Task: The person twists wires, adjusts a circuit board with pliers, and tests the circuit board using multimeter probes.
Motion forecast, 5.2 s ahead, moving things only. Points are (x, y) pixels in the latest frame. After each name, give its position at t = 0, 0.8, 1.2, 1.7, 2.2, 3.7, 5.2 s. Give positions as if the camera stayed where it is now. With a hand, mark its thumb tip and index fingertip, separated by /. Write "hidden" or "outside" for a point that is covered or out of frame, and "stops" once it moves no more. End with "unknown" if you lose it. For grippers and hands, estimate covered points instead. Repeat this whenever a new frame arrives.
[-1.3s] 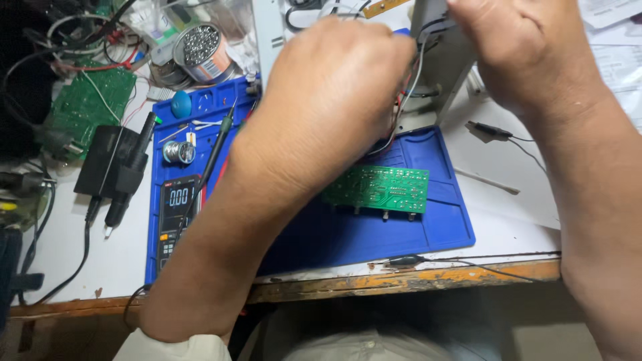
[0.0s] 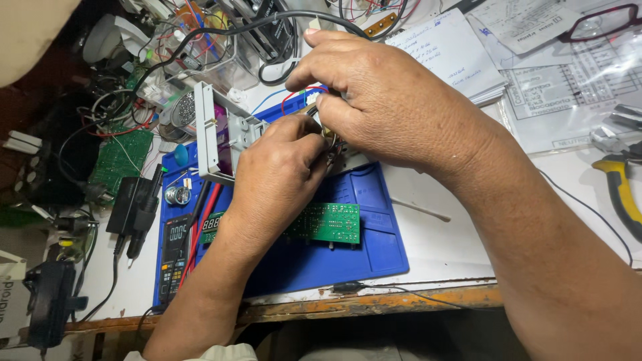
left hand: (329, 160)/(316, 159) (327, 165)/(317, 161) (322, 163)/(313, 158) (342, 149)/(342, 151) (346, 146)/(347, 151) (356, 156)/(349, 151) (355, 159)/(343, 155)
right hand: (336, 108)/(292, 93) (337, 114)/(292, 98) (336, 66)/(308, 51) (377, 138)/(378, 163) (383, 141)/(388, 152) (365, 149)/(374, 150) (384, 150)/(381, 143)

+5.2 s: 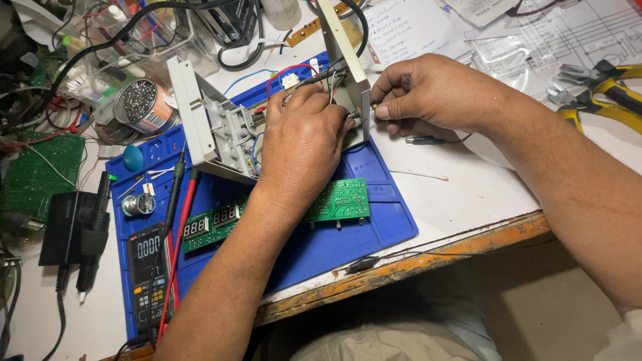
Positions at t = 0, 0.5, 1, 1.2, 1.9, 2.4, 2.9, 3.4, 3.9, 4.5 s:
right hand: (378, 119)/(374, 112) (369, 123)/(364, 117) (366, 113)/(370, 123) (363, 106)/(378, 127) (370, 120)/(374, 125) (372, 121)/(373, 118) (358, 106)/(365, 131) (357, 105)/(372, 132) (361, 98)/(370, 129) (355, 108)/(375, 135)

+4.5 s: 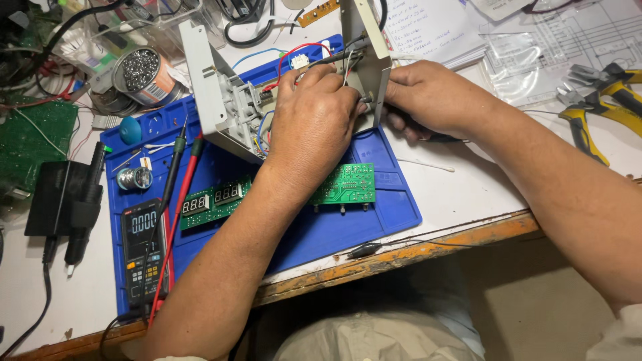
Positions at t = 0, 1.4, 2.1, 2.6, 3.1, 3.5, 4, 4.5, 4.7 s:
green circuit board with knobs: (340, 185) (340, 185) (342, 184) (340, 164) (343, 154) (344, 157) (341, 161) stops
left hand: (363, 113)/(350, 111) (371, 111)/(357, 107) (336, 202)/(336, 179) (343, 186)/(325, 170) (343, 170)/(328, 154) (344, 175)/(330, 146) (346, 180)/(326, 165) (339, 179)/(320, 172) (337, 179)/(321, 167)
right hand: (368, 91)/(386, 121) (377, 99)/(382, 116) (386, 84)/(415, 100) (391, 85)/(415, 115) (395, 83)/(418, 112) stops

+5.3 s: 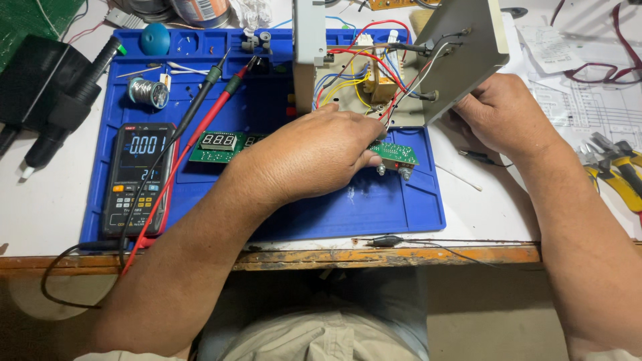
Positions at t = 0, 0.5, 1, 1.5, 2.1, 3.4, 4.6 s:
green circuit board with knobs: (384, 151) (380, 162) (378, 167) (377, 166) (383, 156) (376, 166) (356, 167)
left hand: (379, 168)/(365, 158) (375, 192)/(368, 158) (358, 203)/(372, 161) (362, 195)/(368, 164) (371, 174)/(367, 161) (375, 192)/(375, 155) (326, 258)/(314, 252)
right hand: (450, 94)/(465, 126) (449, 93)/(466, 127) (447, 97)/(462, 131) (441, 102)/(461, 130) (442, 102)/(462, 131) (441, 102)/(462, 129) (476, 142)/(477, 141)

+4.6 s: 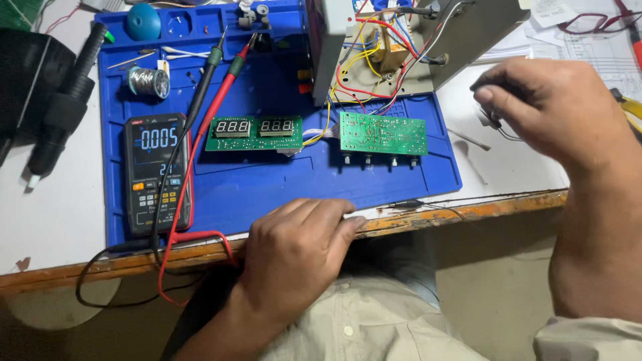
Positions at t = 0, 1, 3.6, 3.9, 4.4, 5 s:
green circuit board with knobs: (383, 134) (383, 134) (417, 138) (422, 118) (424, 103) (427, 109)
left hand: (361, 227)/(349, 223) (436, 225)/(419, 227) (391, 142)/(398, 126) (401, 137)/(405, 121) (406, 123)/(406, 99) (412, 133)/(406, 106)
right hand: (487, 99)/(487, 98) (636, 80)/(581, 77) unknown

